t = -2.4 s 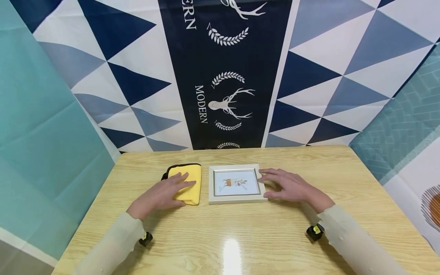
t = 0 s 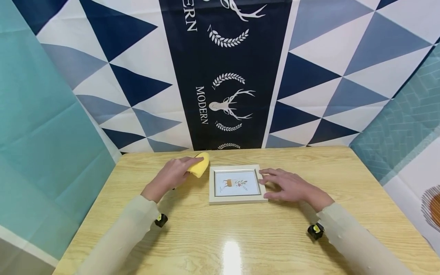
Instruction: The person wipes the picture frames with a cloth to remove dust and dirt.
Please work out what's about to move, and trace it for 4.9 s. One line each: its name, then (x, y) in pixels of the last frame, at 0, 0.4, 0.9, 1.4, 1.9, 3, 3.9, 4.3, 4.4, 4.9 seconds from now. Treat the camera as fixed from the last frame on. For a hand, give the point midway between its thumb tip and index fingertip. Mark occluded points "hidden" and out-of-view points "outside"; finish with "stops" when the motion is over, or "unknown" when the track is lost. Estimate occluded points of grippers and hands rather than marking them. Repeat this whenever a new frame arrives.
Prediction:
yellow cloth with black trim: (197, 165) (203, 168) (204, 169) (205, 169) (208, 167) (224, 166) (243, 166) (243, 165) (243, 165) (239, 166)
left hand: (202, 165) (210, 172) (216, 174) (217, 174) (222, 172) (241, 174) (256, 177) (256, 177) (256, 177) (252, 177)

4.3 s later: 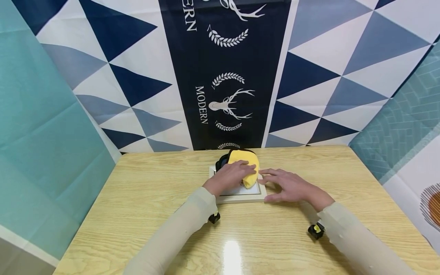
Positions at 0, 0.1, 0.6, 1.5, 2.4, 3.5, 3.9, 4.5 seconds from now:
yellow cloth with black trim: (243, 165) (242, 165) (239, 165) (221, 167) (212, 168) (226, 166) (233, 165) hidden
left hand: (256, 177) (256, 177) (251, 177) (233, 178) (223, 176) (240, 175) (247, 175) unknown

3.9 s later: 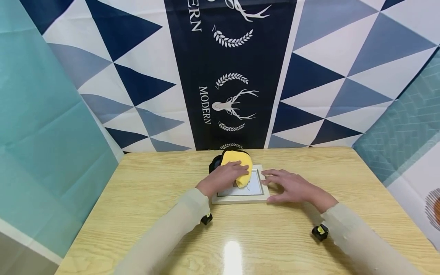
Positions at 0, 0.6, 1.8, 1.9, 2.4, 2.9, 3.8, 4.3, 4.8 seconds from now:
yellow cloth with black trim: (236, 166) hidden (237, 166) (234, 166) (220, 166) (219, 163) (221, 161) (222, 162) (226, 160)

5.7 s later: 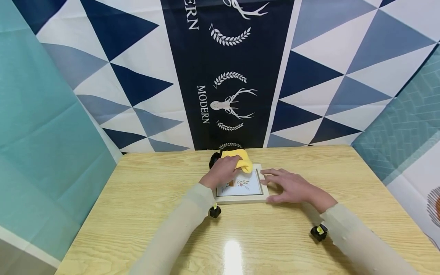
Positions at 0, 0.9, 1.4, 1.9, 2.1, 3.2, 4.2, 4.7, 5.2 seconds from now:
yellow cloth with black trim: (237, 160) (248, 160) (248, 160) (243, 159) (240, 158) (222, 159) (224, 160) (231, 160) (238, 159)
left hand: (250, 165) (260, 166) (261, 166) (254, 163) (251, 162) (229, 156) (233, 153) (240, 155) (249, 159)

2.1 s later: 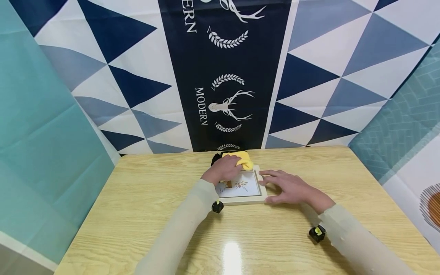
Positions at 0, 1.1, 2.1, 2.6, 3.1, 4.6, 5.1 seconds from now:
yellow cloth with black trim: (238, 159) (220, 161) (223, 161) (229, 161) (236, 160) (246, 160) (238, 160)
left hand: (249, 163) (228, 157) (231, 155) (238, 156) (248, 160) (258, 161) (249, 161)

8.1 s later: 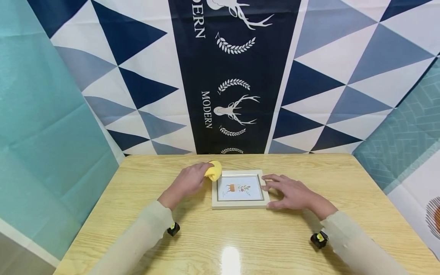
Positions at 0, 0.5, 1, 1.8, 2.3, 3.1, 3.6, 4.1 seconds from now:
yellow cloth with black trim: (212, 170) (210, 175) (211, 175) (209, 181) (209, 189) (209, 196) (210, 193) (210, 187)
left hand: (216, 171) (222, 181) (221, 182) (222, 189) (222, 198) (221, 206) (221, 201) (222, 193)

